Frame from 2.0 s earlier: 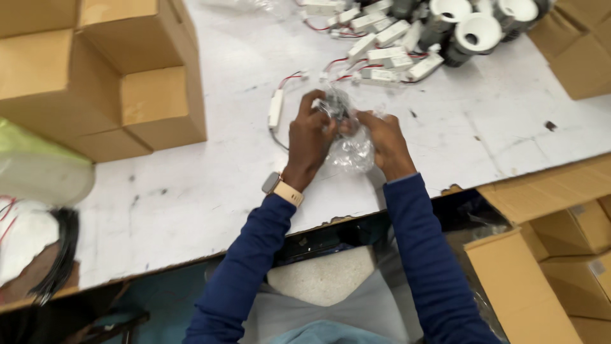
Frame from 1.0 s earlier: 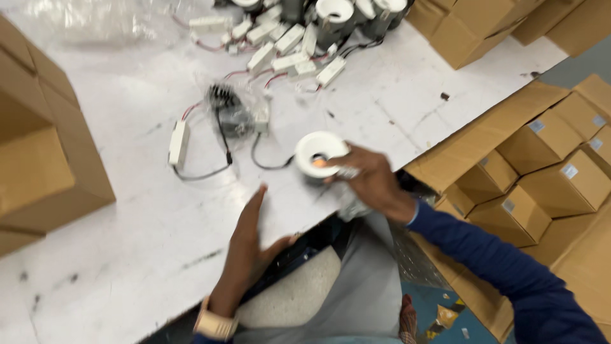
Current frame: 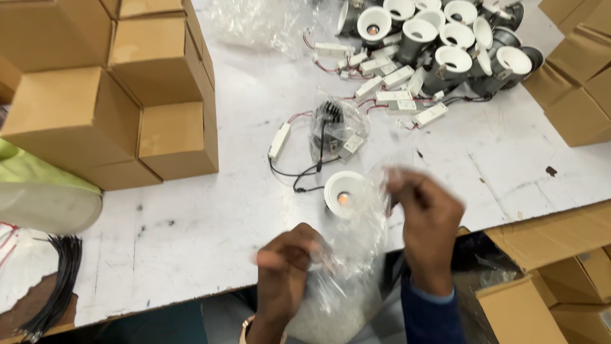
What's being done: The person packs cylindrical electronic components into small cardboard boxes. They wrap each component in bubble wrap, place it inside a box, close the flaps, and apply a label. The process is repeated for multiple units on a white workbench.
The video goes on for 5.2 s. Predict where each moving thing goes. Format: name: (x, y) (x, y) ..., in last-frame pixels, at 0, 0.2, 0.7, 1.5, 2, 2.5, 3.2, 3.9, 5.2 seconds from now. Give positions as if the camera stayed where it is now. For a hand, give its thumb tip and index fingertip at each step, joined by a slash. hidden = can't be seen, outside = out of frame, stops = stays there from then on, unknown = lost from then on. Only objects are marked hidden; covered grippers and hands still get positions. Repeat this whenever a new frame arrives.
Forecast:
grey downlight with white rim: (347, 195) (347, 195) (347, 195) (356, 210) (356, 231) (344, 241) (319, 234) (386, 179) (378, 130)
clear plastic bag: (351, 244) (341, 276) (360, 260) (363, 221) (357, 233) (343, 232) (321, 231) (390, 175) (379, 129)
grey LED driver with cable: (351, 146) (351, 146) (351, 146) (351, 146) (351, 146) (351, 146) (351, 146) (338, 171) (342, 141)
left hand: (271, 254)/(317, 247) (330, 240)/(336, 231) (321, 209)/(319, 215) (305, 191)/(312, 194) (327, 202)/(328, 207) (333, 221)/(352, 222) (310, 201)/(333, 204) (300, 175)/(306, 175) (313, 226)/(313, 225)
right hand: (390, 184)/(387, 176) (344, 241)/(340, 218) (390, 203)/(381, 203) (385, 186)/(371, 175) (349, 192)/(350, 182) (346, 162)/(344, 154) (358, 193)/(369, 176) (366, 186)/(382, 155) (593, 330)/(607, 338)

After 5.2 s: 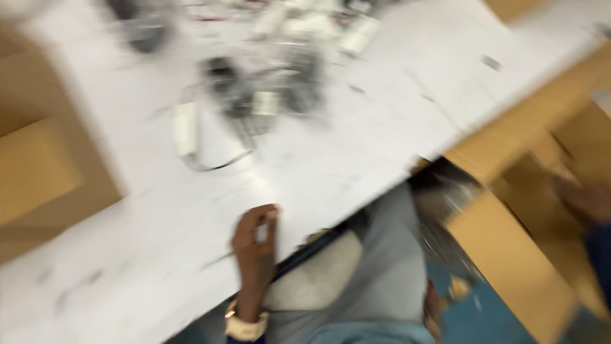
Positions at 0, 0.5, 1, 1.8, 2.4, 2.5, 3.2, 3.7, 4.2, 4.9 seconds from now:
small cardboard box: hidden hidden (532, 180) (252, 185) (250, 186) (248, 186) (247, 187) (250, 187) (249, 189) (266, 190)
left hand: (271, 214)/(271, 211) (279, 209)/(279, 206) (283, 247)/(262, 208) (291, 230)/(259, 174) (289, 226)/(256, 175) (288, 226)/(256, 175) (287, 225)/(254, 176) (288, 225)/(256, 176) (286, 229)/(258, 178) (292, 231)/(272, 182)

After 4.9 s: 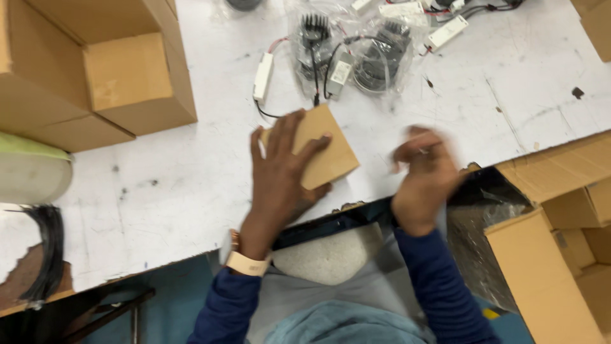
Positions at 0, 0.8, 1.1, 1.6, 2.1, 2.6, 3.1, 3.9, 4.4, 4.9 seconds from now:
grey downlight with white rim: (382, 58) (382, 58) (382, 58) (382, 58) (382, 58) (382, 58) (379, 84) (246, 147) (261, 151) (277, 139)
clear plastic bag: (384, 57) (384, 57) (384, 57) (384, 57) (384, 57) (384, 57) (382, 84) (247, 142) (272, 148) (283, 139)
grey LED driver with cable: (339, 75) (339, 75) (339, 75) (339, 75) (339, 75) (339, 75) (339, 75) (341, 122) hidden hidden
small cardboard box: (313, 150) (328, 196) (326, 206) (324, 186) (310, 195) (264, 163) (263, 162) (236, 197) stops
left hand: (329, 192)/(326, 139) (337, 225)/(353, 160) (326, 166)/(319, 154) (238, 149)/(279, 142) (225, 155)/(178, 142) (231, 183)/(176, 147) (213, 183)/(172, 148) (270, 160)/(189, 127) (278, 166)/(224, 125) (293, 157)/(251, 123)
right hand: (415, 137)/(412, 139) (419, 204)/(421, 181) (340, 248)/(340, 165) (334, 229)/(350, 144) (320, 208)/(340, 157) (311, 143)/(315, 135) (379, 67)/(391, 51) (265, 106)/(260, 113) (291, 116)/(296, 106) (299, 115)/(306, 97)

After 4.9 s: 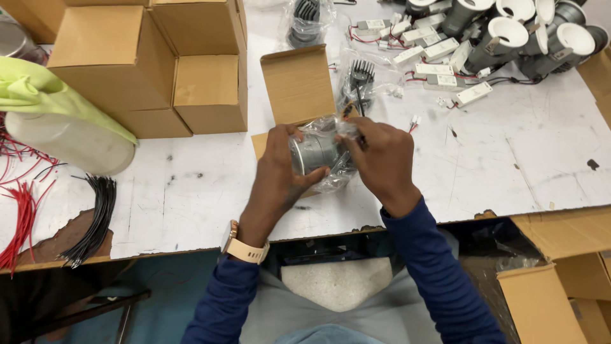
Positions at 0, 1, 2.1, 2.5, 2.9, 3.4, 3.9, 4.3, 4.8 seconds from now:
grey downlight with white rim: (320, 152) (326, 155) (292, 154) (322, 169) (322, 169) (322, 169) (322, 169) (322, 169) hidden
clear plastic bag: (325, 153) (334, 153) (291, 152) (323, 171) (323, 171) (323, 171) (323, 171) (323, 171) hidden
grey LED driver with cable: hidden (378, 144) hidden hidden hidden (322, 148) (322, 148) hidden hidden
small cardboard box: (305, 161) (305, 161) (305, 161) (305, 161) (316, 164) (322, 164) (325, 167) (330, 165) (325, 154)
left hand: (328, 172)/(299, 135) (343, 173)/(330, 162) (330, 187)/(328, 179) (247, 151)/(247, 143) (299, 141)/(283, 121) (303, 146)/(283, 127) (307, 146)/(289, 124) (319, 163)/(294, 125) (318, 194)/(317, 175)
right hand: (341, 136)/(350, 122) (381, 152)/(383, 129) (297, 144)/(300, 137) (302, 151)/(296, 141) (317, 164)/(308, 153) (333, 146)/(325, 129) (338, 149)/(329, 119) (349, 173)/(335, 148) (350, 176)/(356, 164)

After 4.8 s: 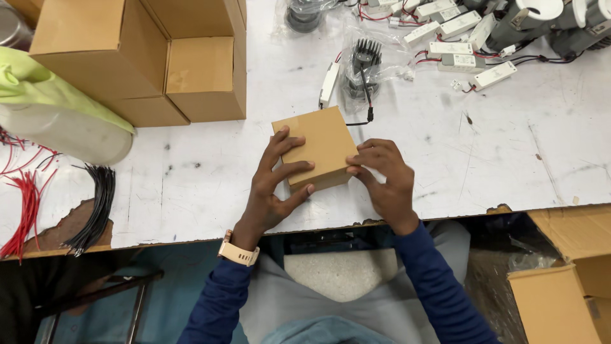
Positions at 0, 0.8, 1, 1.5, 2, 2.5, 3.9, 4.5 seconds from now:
small cardboard box: (317, 148) (322, 147) (325, 143) (189, 42) stops
left hand: (313, 189)/(312, 168) (316, 192)/(305, 149) (322, 182)/(300, 131) (236, 59)/(158, 31) (76, 7)/outside outside (268, 194)/(265, 170) (289, 203)/(288, 182)
right hand: (348, 169)/(353, 156) (357, 181)/(352, 160) (365, 175)/(372, 149) (354, 176)/(347, 166) (353, 177)/(347, 168) (350, 172)/(345, 165) outside (595, 240)/outside

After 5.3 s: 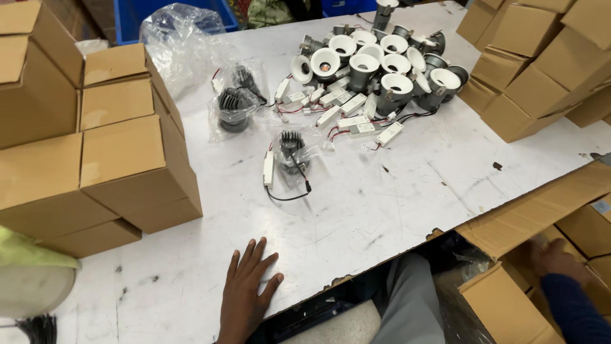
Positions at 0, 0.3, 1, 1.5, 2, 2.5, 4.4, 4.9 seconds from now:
small cardboard box: (544, 250) (547, 250) (420, 236) (295, 223) (295, 224) (292, 224) (288, 211) (311, 229)
left hand: (281, 275)/(276, 254) (283, 274)/(277, 255) (300, 272)/(277, 231) (297, 266)/(247, 213) (308, 266)/(252, 213) (308, 265)/(251, 213) (310, 246)/(238, 212) (281, 244)/(259, 222)
right hand: (526, 231)/(556, 244) (531, 224)/(585, 238) unknown

